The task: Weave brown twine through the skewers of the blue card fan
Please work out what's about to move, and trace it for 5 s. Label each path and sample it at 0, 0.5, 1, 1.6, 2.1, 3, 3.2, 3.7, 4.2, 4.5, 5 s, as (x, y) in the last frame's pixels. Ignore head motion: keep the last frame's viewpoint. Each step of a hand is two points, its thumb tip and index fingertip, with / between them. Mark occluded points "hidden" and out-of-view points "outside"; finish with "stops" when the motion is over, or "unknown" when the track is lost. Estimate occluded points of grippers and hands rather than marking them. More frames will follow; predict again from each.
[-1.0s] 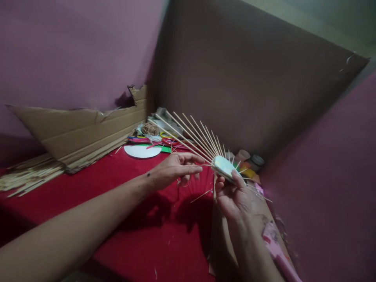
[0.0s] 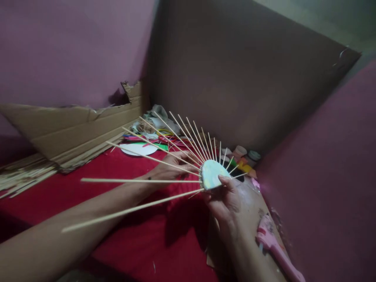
blue card fan with wooden skewers: (214, 173) (237, 164) (257, 180) (229, 172) (209, 153) (203, 161) (197, 154) (196, 159) (198, 154) (197, 155) (199, 158)
pink hot glue gun: (270, 240) (270, 240) (270, 240) (270, 240) (270, 240) (270, 240) (270, 240) (271, 236) (285, 223) (257, 201) (254, 199)
brown twine strand: (194, 166) (199, 164) (203, 162) (184, 188) (202, 190) (210, 197) (206, 197) (207, 201) (205, 201) (207, 201) (209, 202)
left hand: (199, 168)/(198, 165) (198, 168)/(198, 164) (217, 154)/(210, 142) (210, 155)/(212, 157) (189, 144)/(193, 141) (203, 169)/(201, 163) (197, 165)/(195, 158) (196, 167)/(194, 162) (197, 162)/(195, 159) (197, 163)/(195, 160) (199, 166)/(196, 161)
right hand: (218, 177)/(215, 166) (241, 172)/(242, 172) (239, 173)/(247, 165) (215, 175)/(219, 177) (222, 195)/(222, 171) (222, 197)/(220, 179) (258, 229)/(257, 207) (274, 246)/(276, 226) (266, 221)/(256, 196) (243, 206)/(242, 182) (241, 201)/(237, 179)

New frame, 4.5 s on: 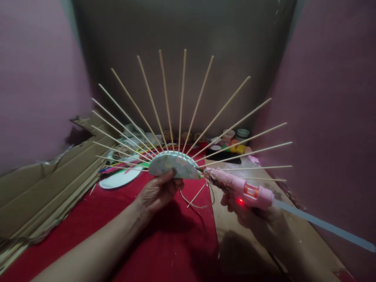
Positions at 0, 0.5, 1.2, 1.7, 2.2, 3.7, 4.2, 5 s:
pink hot glue gun: (242, 190) (239, 187) (243, 190) (244, 194) (244, 194) (244, 198) stops
right hand: (231, 200)/(222, 174) (228, 195)/(218, 172) (230, 201)/(221, 175) (233, 204)/(222, 180) (233, 203)/(222, 180) (233, 211)/(222, 184) (233, 212)/(223, 184) unknown

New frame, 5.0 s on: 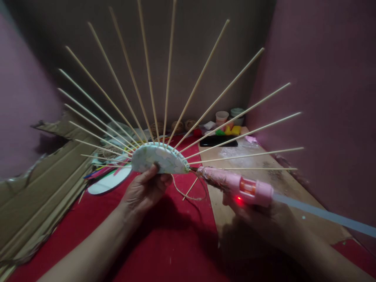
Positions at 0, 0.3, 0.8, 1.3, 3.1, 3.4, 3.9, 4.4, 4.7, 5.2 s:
blue card fan with wooden skewers: (159, 156) (159, 156) (159, 157) (159, 157) (165, 168) (165, 167) (165, 166) (162, 164) stops
brown twine strand: (193, 198) (193, 198) (192, 199) (193, 199) (201, 202) stops
left hand: (160, 165)/(157, 160) (160, 166)/(158, 160) (160, 168)/(159, 161) (160, 167)/(159, 161) (170, 179)/(174, 170) (169, 178)/(172, 168) (168, 179)/(171, 169) (166, 176)/(167, 164) stops

